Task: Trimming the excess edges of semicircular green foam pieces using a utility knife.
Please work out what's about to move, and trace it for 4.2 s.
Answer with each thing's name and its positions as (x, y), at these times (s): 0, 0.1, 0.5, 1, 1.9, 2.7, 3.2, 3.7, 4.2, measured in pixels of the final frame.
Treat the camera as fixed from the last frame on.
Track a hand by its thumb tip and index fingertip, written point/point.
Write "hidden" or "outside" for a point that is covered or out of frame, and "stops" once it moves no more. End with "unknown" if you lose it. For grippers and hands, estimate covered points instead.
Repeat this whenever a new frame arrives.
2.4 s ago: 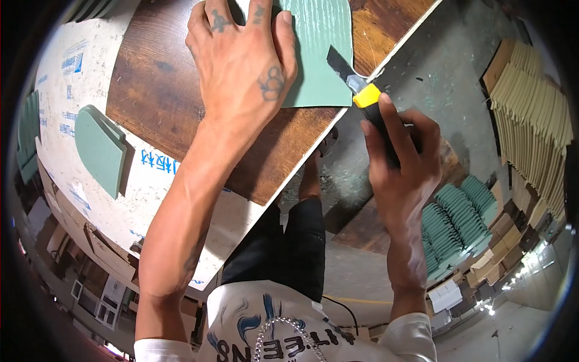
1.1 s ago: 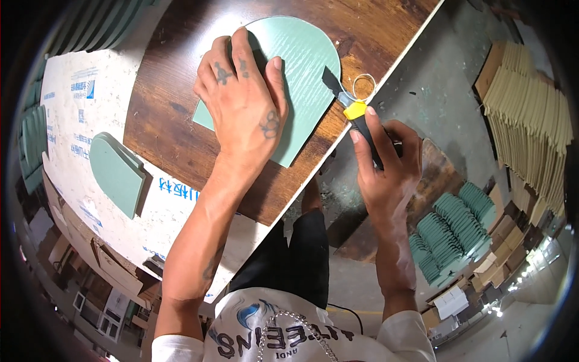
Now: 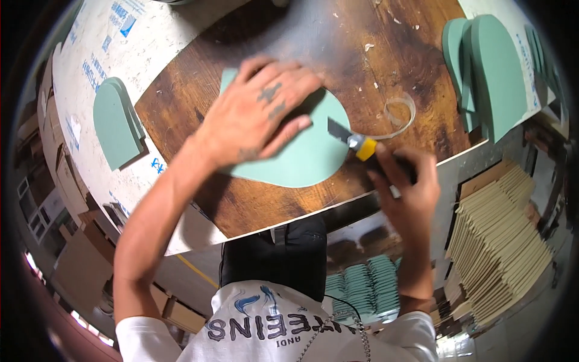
yellow and black utility knife: (366, 150) (366, 160) (370, 152) (370, 104) (358, 93) (413, 205) (344, 225) (392, 212) hidden
green arch-shaped piece: (285, 131) (293, 123) (290, 118) (284, 115) (283, 101) (288, 105) (330, 170) (329, 172) (315, 168)
left hand: (310, 118)/(320, 73) (315, 80)/(291, 28) (280, 90)/(248, 67) (282, 89)/(256, 69) (274, 63)/(259, 46) (323, 88)/(330, 54) (339, 153)/(364, 128) (336, 147)/(363, 129) (306, 144)/(339, 121)
right hand: (375, 173)/(378, 147) (370, 183)/(375, 159) (371, 176)/(379, 148) (380, 124)/(377, 92) (367, 116)/(367, 83) (421, 213)/(413, 192) (360, 219)/(377, 202) (383, 190)/(390, 178) (340, 214)/(356, 209)

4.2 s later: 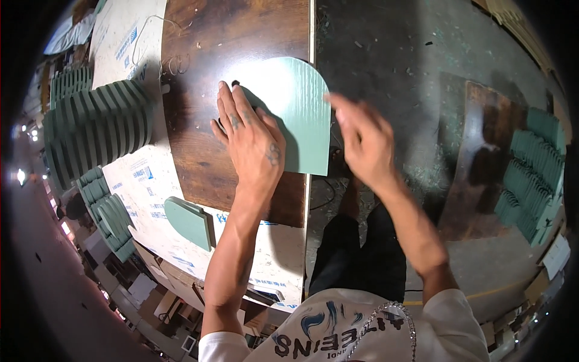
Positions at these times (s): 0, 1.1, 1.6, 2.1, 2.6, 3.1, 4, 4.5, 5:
yellow and black utility knife: hidden (372, 187) (386, 129) (334, 225) (367, 162) (373, 158) (383, 149) (369, 169) (385, 62)
green arch-shaped piece: (282, 116) (284, 120) (287, 140) (278, 148) (280, 135) (287, 130) (292, 130) (288, 128) (284, 118)
left hand: (256, 114)/(234, 83) (270, 107)/(259, 74) (255, 118)/(287, 86) (273, 127)/(258, 96) (247, 110)/(223, 103) (272, 102)/(257, 78) (276, 100)/(260, 80) (270, 97)/(247, 80) (265, 96)/(255, 68)
right hand: (342, 117)/(326, 96) (334, 199)/(314, 196) (398, 96)/(390, 72) (339, 195)/(332, 180) (377, 129)/(373, 112) (342, 88)/(332, 70) (347, 161)/(323, 156) (332, 179)/(311, 176) (323, 72)/(299, 68)

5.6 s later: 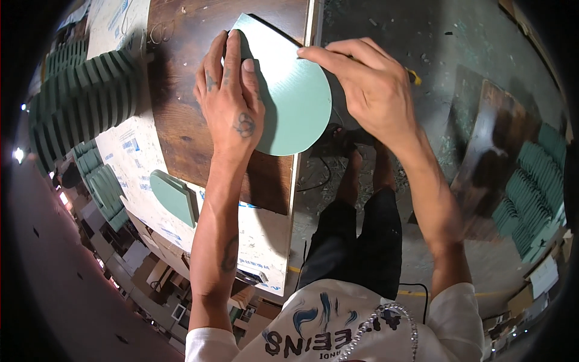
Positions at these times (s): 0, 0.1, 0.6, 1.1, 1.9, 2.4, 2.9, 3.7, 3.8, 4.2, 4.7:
yellow and black utility knife: (405, 75) (404, 86) (402, 118) (399, 148) (369, 176) (353, 190) (314, 167) (399, 286) (404, 294) (445, 290) (514, 348)
green arch-shaped piece: (276, 92) (276, 91) (285, 113) (287, 114) (274, 124) (277, 126) (262, 110) (338, 286) (344, 296) (380, 289) (501, 350)
left hand: (250, 64)/(240, 35) (251, 64)/(242, 35) (247, 98)/(243, 41) (277, 78)/(254, 56) (242, 102)/(233, 71) (242, 113)/(244, 72) (277, 93)/(266, 83) (356, 246)/(361, 228) (372, 268)/(376, 252) (391, 250)/(394, 240) outside/(438, 349)
right hand: (340, 65)/(306, 53) (342, 81)/(307, 69) (331, 68)/(310, 52) (348, 140)/(322, 131) (331, 98)/(307, 83) (318, 196)/(300, 187) (345, 147)/(345, 150) (364, 306)/(378, 274) (369, 313)/(381, 284) (426, 304)/(430, 286) (512, 351)/(505, 348)

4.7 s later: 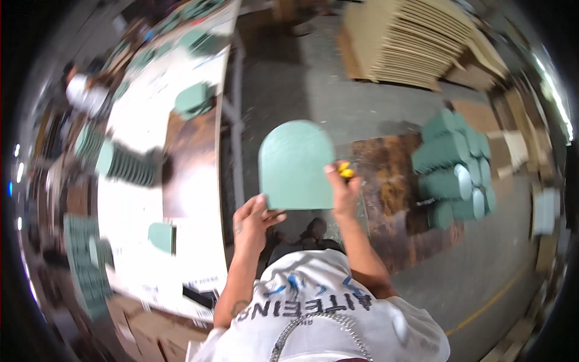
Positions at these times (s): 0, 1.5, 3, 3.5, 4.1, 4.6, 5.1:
yellow and black utility knife: (346, 170) (360, 162) (180, 88) (216, 46) (184, 18) (194, 2) (200, 2)
green arch-shaped piece: (297, 167) (286, 174) (181, 120) (162, 81) (180, 44) (175, 24) (178, 24)
left hand: (259, 196)/(270, 198) (238, 186)/(241, 180) (158, 109)/(162, 114) (131, 79)/(135, 80) (151, 41)/(158, 45) (176, 42)/(181, 46) (189, 54)/(191, 58)
right hand: (327, 166)/(328, 174) (334, 167)/(333, 159) (170, 96)/(175, 100) (212, 51)/(217, 50) (178, 25)/(178, 28) (186, 7)/(186, 11) (192, 7)/(188, 10)

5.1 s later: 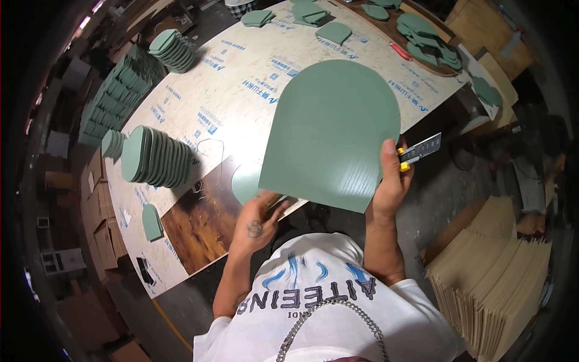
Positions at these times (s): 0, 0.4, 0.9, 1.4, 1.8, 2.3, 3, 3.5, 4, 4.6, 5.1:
yellow and black utility knife: (409, 157) (406, 164) (414, 177) (406, 183) (385, 195) (390, 128) (302, 180) (278, 241) (255, 302) (246, 273) (236, 266)
green arch-shaped piece: (329, 138) (327, 156) (333, 178) (321, 181) (317, 164) (357, 98) (358, 104) stops
green arch-shaped piece: (247, 181) (247, 181) (247, 181) (247, 181) (247, 181) (247, 181) (272, 183) (248, 206) (216, 227) (219, 228) (219, 232)
left hand: (287, 200)/(289, 199) (270, 188)/(274, 164) (286, 210)/(286, 190) (267, 202)/(273, 185) (272, 184)/(276, 171) (264, 199)/(273, 196) (250, 192)/(254, 193) (230, 214)/(235, 210) (210, 225)/(201, 213) stops
right hand: (388, 144)/(380, 130) (385, 153)/(378, 154) (389, 174)/(382, 170) (380, 178)/(370, 171) (365, 192)/(357, 178) (382, 109)/(381, 110) (291, 182)/(301, 174) (270, 222)/(273, 220) (254, 305)/(251, 302) (242, 278)/(244, 277) (236, 277)/(238, 268)

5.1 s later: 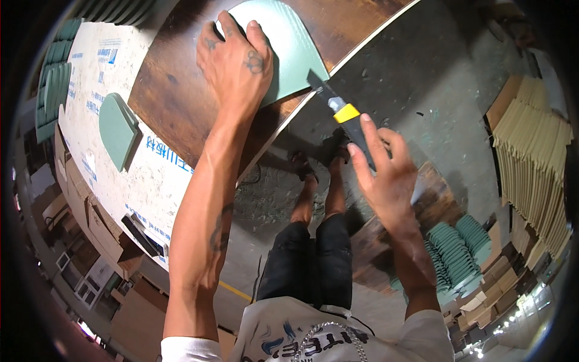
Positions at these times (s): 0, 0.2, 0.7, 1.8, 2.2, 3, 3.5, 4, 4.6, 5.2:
yellow and black utility knife: (348, 118) (359, 117) (350, 90) (344, 59) (334, 31) (342, 29) outside (343, 45) (316, 5) outside
green arch-shaped piece: (279, 52) (280, 52) (277, 57) (266, 56) (262, 55) (252, 44) (251, 40) (242, 41) (229, 37) (228, 39)
left hand: (256, 26)/(225, 13) (252, 28)/(224, 14) (247, 33)/(222, 17) (249, 30)/(219, 25) (248, 31)/(224, 23) (236, 15)/(220, 15) (247, 8)/(229, 3) (222, 13)/(195, 21) (211, 25)/(200, 21) (223, 16)/(210, 7)
right hand: (352, 150)/(362, 118) (360, 147)/(371, 119) (355, 116)/(363, 86) (354, 83)/(360, 54) (347, 50)/(347, 22) (356, 46)/(352, 18) (334, 10)/outside (356, 65)/(353, 33) (332, 17)/outside (288, 1)/outside

